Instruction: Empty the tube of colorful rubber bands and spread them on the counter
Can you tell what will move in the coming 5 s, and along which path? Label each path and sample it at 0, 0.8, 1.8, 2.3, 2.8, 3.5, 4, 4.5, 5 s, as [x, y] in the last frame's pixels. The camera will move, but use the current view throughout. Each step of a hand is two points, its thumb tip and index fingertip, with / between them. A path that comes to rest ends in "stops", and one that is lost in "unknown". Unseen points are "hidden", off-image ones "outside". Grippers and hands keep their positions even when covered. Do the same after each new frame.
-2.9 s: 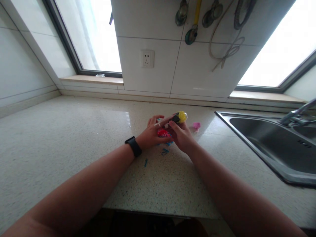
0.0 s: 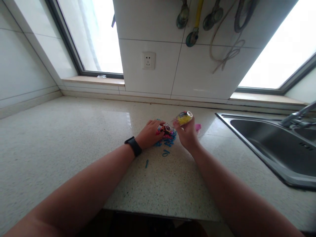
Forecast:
clear plastic tube: [180, 120] [185, 119] [186, 120] [182, 121] [187, 118] [189, 117] [187, 120] [184, 115] [171, 119]
left hand: [163, 133]/[165, 124] [163, 133]/[165, 125] [163, 134]/[165, 125] [163, 133]/[166, 125] [163, 133]/[166, 125] [162, 132]/[165, 125] [166, 134]/[166, 122] [167, 136]/[166, 119] [167, 130]/[165, 118]
right hand: [175, 124]/[183, 116] [176, 124]/[183, 118] [179, 122]/[188, 116] [177, 124]/[186, 115] [178, 123]/[187, 114] [180, 122]/[188, 114] [184, 117]/[190, 113] [177, 123]/[191, 107] [177, 121]/[184, 112]

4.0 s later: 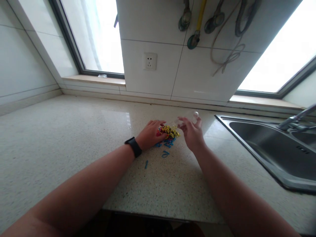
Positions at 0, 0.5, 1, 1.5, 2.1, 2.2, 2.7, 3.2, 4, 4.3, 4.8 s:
clear plastic tube: [188, 121] [185, 117] [172, 121] [146, 105] [121, 113] [122, 112] [120, 110] stops
pink tube cap: [199, 129] [199, 129] [199, 129] [197, 127] [142, 120] [137, 119] [131, 118] stops
bunch of colorful rubber bands: [168, 134] [163, 136] [163, 136] [163, 136] [163, 136] [163, 136] [163, 136] [160, 134] [165, 134] stops
left hand: [166, 135]/[166, 123] [167, 137]/[166, 120] [167, 131]/[165, 119] [143, 112]/[143, 110] [125, 117]/[121, 114] [125, 117]/[121, 114] [119, 111]/[113, 107] [150, 132]/[149, 129] [163, 141]/[158, 128] [162, 129]/[160, 119] [165, 140]/[164, 129]
right hand: [184, 119]/[191, 114] [177, 124]/[191, 109] [177, 122]/[184, 113] [194, 128]/[198, 122] [143, 124]/[142, 114] [139, 122]/[138, 114] [133, 118]/[135, 109] [159, 142]/[166, 123] [166, 153]/[165, 126] [163, 141]/[164, 124] [168, 142]/[167, 127]

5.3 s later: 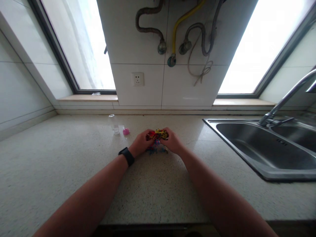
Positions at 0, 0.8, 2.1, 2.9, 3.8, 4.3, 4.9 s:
bunch of colorful rubber bands: [157, 138] [156, 143] [156, 143] [157, 140] [154, 143] [156, 140] [155, 144]
left hand: [154, 140]/[155, 133] [154, 154]/[153, 132] [153, 139]/[155, 129] [153, 136]/[153, 131] [152, 146]/[155, 133] [152, 140]/[155, 134] [149, 137]/[153, 127]
right hand: [160, 139]/[161, 132] [159, 150]/[158, 134] [161, 136]/[157, 131] [161, 137]/[160, 134] [155, 152]/[154, 136] [159, 140]/[156, 134] [158, 140]/[156, 131]

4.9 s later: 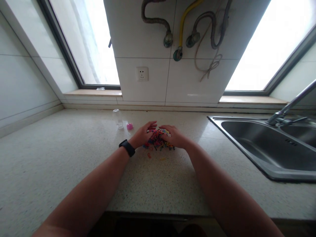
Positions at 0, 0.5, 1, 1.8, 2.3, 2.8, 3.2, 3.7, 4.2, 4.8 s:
left hand: [153, 133]/[157, 123] [158, 145]/[160, 133] [154, 134]/[157, 128] [153, 146]/[155, 134] [156, 148]/[157, 141] [151, 134]/[155, 130] [154, 133]/[158, 129] [152, 137]/[155, 132] [150, 124]/[157, 126] [160, 124]/[161, 128]
right hand: [162, 136]/[160, 128] [162, 144]/[159, 134] [164, 132]/[164, 127] [163, 144]/[162, 131] [162, 146]/[159, 139] [166, 135]/[159, 128] [162, 136]/[158, 127] [155, 145]/[158, 129] [156, 142]/[158, 131] [168, 126]/[162, 126]

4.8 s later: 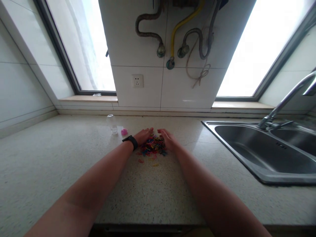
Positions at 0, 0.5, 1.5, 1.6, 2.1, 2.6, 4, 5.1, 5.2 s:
right hand: [161, 131]/[157, 131] [169, 129]/[165, 133] [168, 138]/[167, 141] [163, 139]/[163, 141] [155, 155]/[155, 144] [157, 142]/[156, 138] [154, 148]/[154, 142] [155, 135]/[156, 136] [154, 138]/[153, 136]

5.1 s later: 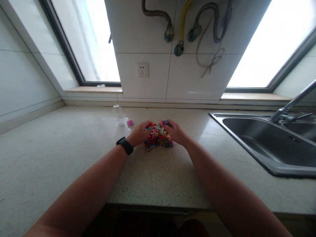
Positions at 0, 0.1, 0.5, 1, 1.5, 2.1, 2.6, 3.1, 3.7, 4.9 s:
right hand: [162, 125]/[162, 127] [161, 128]/[160, 127] [164, 131]/[163, 127] [161, 146]/[162, 135] [162, 133]/[161, 129] [161, 128]/[159, 127] [155, 151]/[156, 134] [159, 139]/[158, 133] [163, 124]/[162, 125] [163, 124]/[161, 125]

